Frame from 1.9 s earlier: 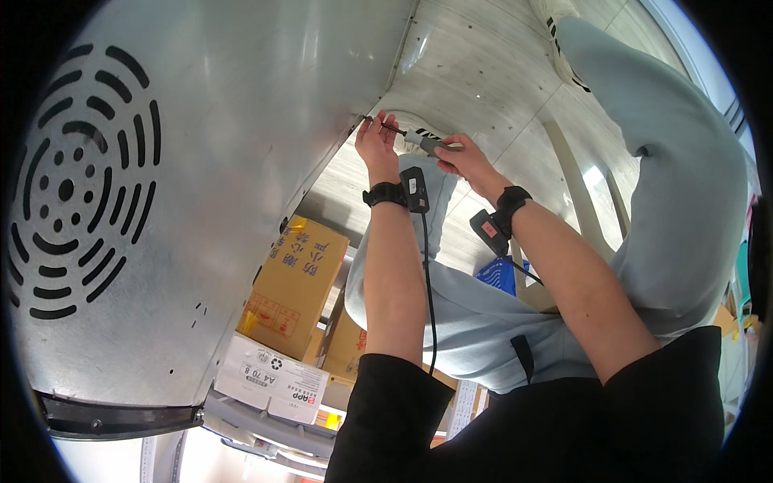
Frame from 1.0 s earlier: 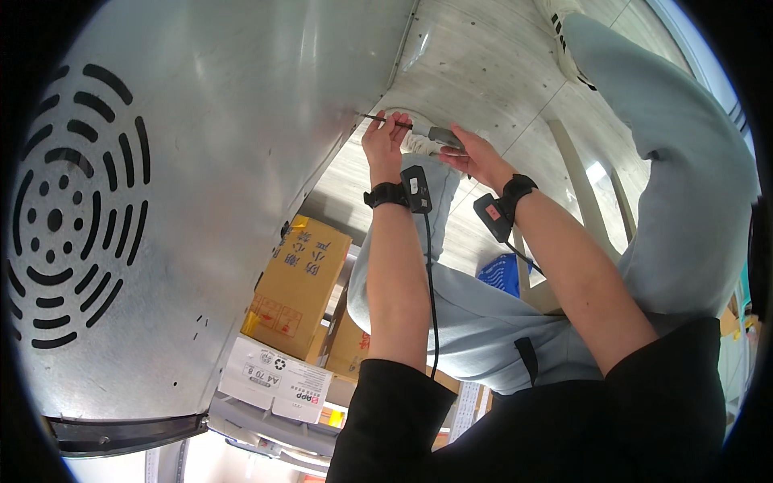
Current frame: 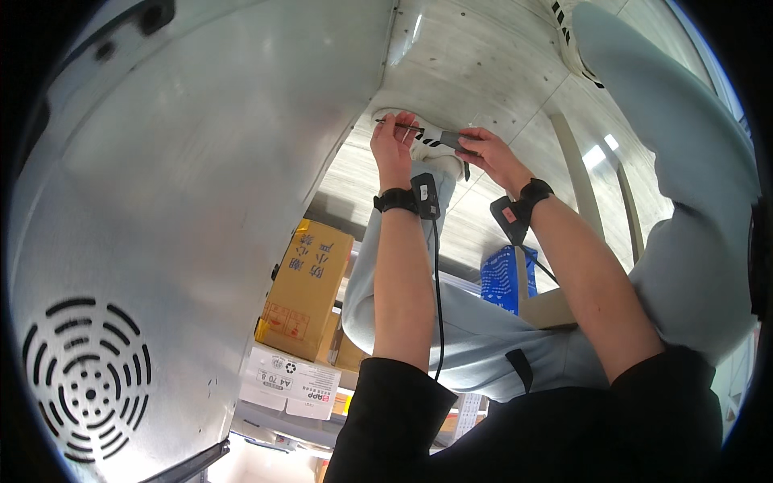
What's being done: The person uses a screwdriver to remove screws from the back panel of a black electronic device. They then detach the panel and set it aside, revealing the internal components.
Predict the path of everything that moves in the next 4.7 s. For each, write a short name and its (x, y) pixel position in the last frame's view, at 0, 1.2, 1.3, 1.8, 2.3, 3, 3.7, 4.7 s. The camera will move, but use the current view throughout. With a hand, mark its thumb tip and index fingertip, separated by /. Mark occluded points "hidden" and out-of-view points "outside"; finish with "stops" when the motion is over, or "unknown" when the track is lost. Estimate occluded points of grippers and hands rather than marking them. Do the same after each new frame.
gray-handled screwdriver: (432, 134) (431, 130) (427, 120) (421, 125) stops
left hand: (389, 116)/(394, 115) (348, 134)/(356, 133) (349, 134)/(357, 133) (350, 133)/(360, 130) (347, 131)/(357, 129) (349, 132)/(359, 132) (356, 133)/(363, 124) (389, 106)/(375, 105)
right hand: (461, 137)/(458, 132) (449, 133)/(444, 142) (446, 122)/(442, 132) (439, 125)/(437, 135) (438, 120)/(436, 131) stops

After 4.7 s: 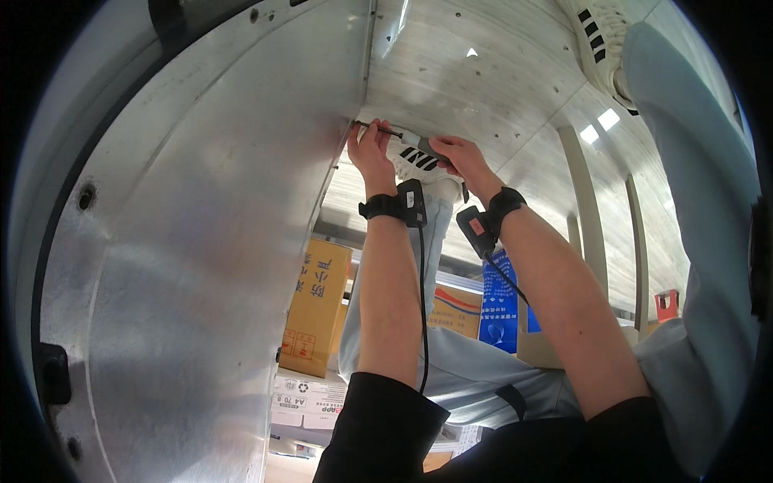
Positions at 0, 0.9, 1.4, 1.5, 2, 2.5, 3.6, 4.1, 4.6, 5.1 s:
gray-handled screwdriver: (409, 139) (409, 141) (411, 134) (409, 134) (411, 134) (411, 136) (414, 133) (444, 145) (451, 180) (336, 311)
left hand: (374, 124)/(359, 121) (373, 125)/(360, 124) (378, 119)/(377, 121) (376, 120)/(375, 121) (381, 122)/(376, 121) (379, 123)/(376, 118) (374, 125)/(374, 121) (387, 111)/(398, 110) (403, 142)/(407, 135) (290, 328)/(287, 322)
right hand: (431, 140)/(431, 145) (430, 141)/(430, 147) (430, 143)/(434, 131) (435, 135)/(436, 129) (439, 132)/(437, 133) (440, 132)/(436, 133) (441, 136)/(441, 131) (474, 155)/(469, 149) (478, 175)/(472, 164) unknown

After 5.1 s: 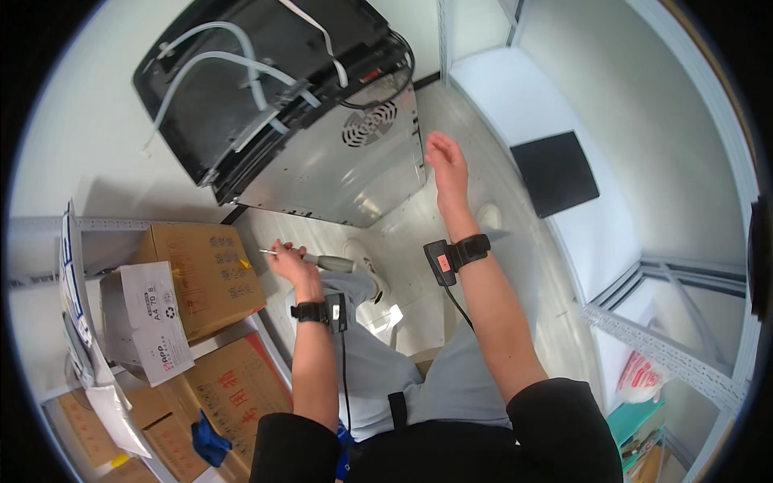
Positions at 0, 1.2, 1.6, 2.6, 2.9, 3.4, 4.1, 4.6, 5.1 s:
gray-handled screwdriver: (312, 260) (284, 233) (276, 236) (280, 243) (277, 245) (284, 254) (267, 258) (272, 259) (273, 255)
vented metal back panel: (350, 167) (357, 168) (351, 169) (356, 174) (359, 186) (363, 193) (362, 195) (363, 191) (366, 186)
left hand: (279, 241)/(280, 239) (260, 206)/(258, 200) (259, 199)/(250, 204) (270, 206)/(269, 206) (272, 212)/(272, 212) (280, 222)/(278, 221) (272, 232)/(270, 229) (273, 227)/(272, 225) (272, 222)/(270, 218)
right hand: (431, 148)/(433, 136) (411, 85)/(418, 72) (411, 83)/(416, 76) (411, 80)/(407, 78) (409, 74)/(402, 69) (447, 118)/(431, 111) (440, 137)/(445, 136) (440, 130)/(446, 130) (446, 129)/(452, 129)

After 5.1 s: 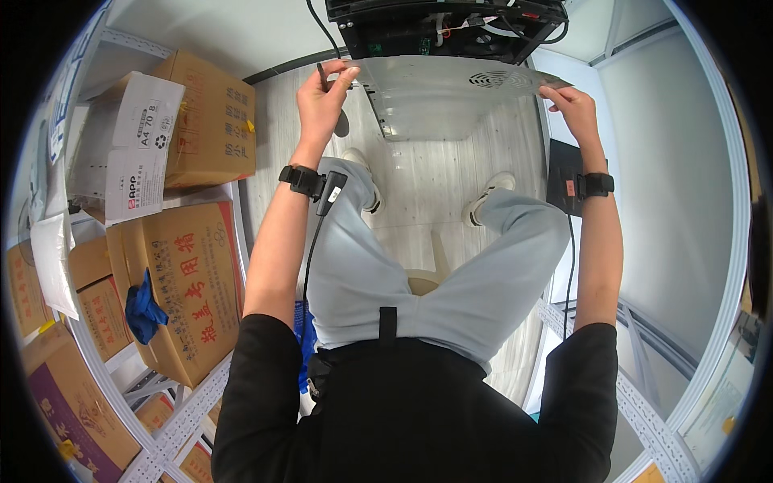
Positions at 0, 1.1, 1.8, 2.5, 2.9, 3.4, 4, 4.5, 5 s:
gray-handled screwdriver: (335, 105) (338, 100) (354, 75) (357, 110) (413, 166) (402, 163) (400, 165) (393, 165) (393, 166)
vented metal back panel: (443, 94) (436, 95) (419, 71) (430, 88) (430, 76) (426, 65) stops
left hand: (356, 72)/(351, 69) (366, 87)/(361, 88) (380, 64)/(372, 63) (372, 69)/(366, 69) (372, 61)/(370, 60) (375, 64)/(368, 65) (372, 64)/(368, 64) stops
right hand: (544, 90)/(545, 94) (544, 77)/(541, 77) (448, 138)/(445, 134) (348, 140)/(358, 131) (408, 178)/(415, 182) (398, 168)/(405, 178) (395, 170)/(400, 179) (389, 168)/(390, 178) (389, 170)/(390, 179)

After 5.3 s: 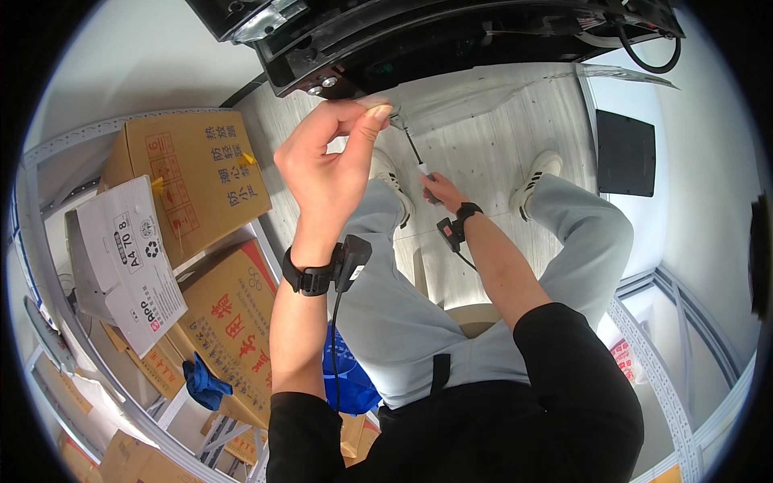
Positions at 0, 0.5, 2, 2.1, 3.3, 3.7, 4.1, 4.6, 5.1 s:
gray-handled screwdriver: (424, 169) (424, 170) (426, 185) (427, 183) (425, 168) (423, 172) (423, 170) (424, 169) (433, 168)
vented metal back panel: (473, 94) (472, 93) (473, 92) (474, 89) (489, 85) stops
left hand: (380, 110)/(371, 111) (381, 109)/(374, 108) (379, 112)/(372, 111) (378, 110)/(372, 110) (374, 111)/(365, 113) (366, 115)/(361, 115) stops
right hand: (421, 176)/(424, 184) (421, 176)/(423, 183) (424, 190)/(426, 198) (424, 189)/(426, 197) (420, 178)/(430, 174) (417, 183)/(427, 175) (419, 177)/(428, 177) (418, 180)/(429, 170) (425, 167)/(437, 168)

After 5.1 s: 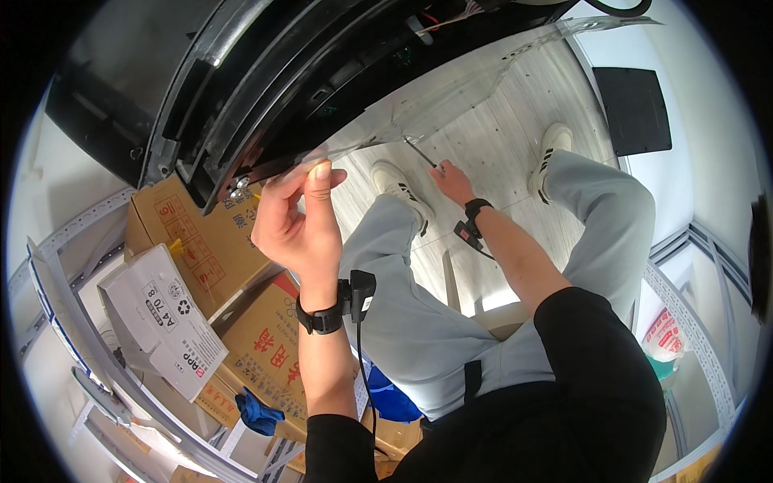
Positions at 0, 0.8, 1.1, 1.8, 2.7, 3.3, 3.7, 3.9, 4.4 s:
gray-handled screwdriver: (438, 170) (495, 199) (503, 194) (497, 196) (517, 215) (525, 191) (517, 193) (512, 193) (490, 193)
vented metal back panel: (441, 93) (489, 167) (497, 210) (542, 288) (555, 404) (535, 380) (533, 390) (547, 438) (525, 451)
left hand: (324, 168)/(318, 166) (421, 150)/(406, 149) (419, 161)/(401, 160) (444, 304)/(415, 289) outside outside outside outside unknown
right hand: (430, 172)/(443, 169) (496, 204)/(498, 193) (492, 188)/(494, 197) (487, 193)/(487, 168) (519, 174)/(503, 169) (516, 175)/(502, 178) (500, 184)/(497, 194) (497, 195)/(499, 198) (479, 194)/(484, 193)

